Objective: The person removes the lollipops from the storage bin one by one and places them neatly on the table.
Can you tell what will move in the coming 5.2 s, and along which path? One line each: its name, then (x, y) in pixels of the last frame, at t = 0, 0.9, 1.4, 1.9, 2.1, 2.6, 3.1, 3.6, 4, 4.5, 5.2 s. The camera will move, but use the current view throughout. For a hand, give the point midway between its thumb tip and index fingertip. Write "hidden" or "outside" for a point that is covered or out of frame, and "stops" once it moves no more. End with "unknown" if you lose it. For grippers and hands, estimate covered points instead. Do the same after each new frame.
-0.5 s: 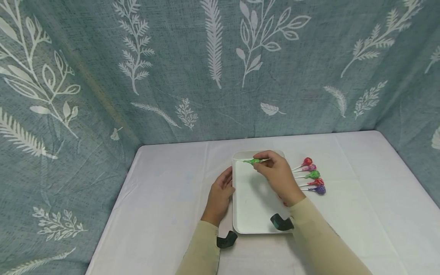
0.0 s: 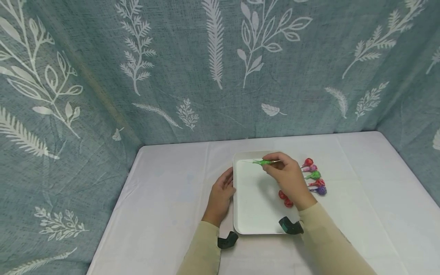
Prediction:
green lollipop: (263, 163) (289, 171) (293, 178) (299, 179) (301, 180) (306, 186) (314, 188) (321, 192) stops
right hand: (253, 162) (278, 168) (282, 175) (287, 177) (289, 178) (293, 184) (301, 185) (309, 188) stops

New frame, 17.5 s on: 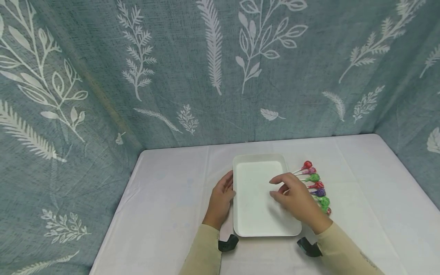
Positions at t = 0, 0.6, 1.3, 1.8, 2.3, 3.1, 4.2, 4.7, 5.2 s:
red lollipop: hidden hidden hidden (305, 189) (324, 210) (321, 229) stops
right hand: (261, 186) (263, 195) (265, 196) (289, 189) (310, 207) (311, 222) (265, 209) (260, 213) unknown

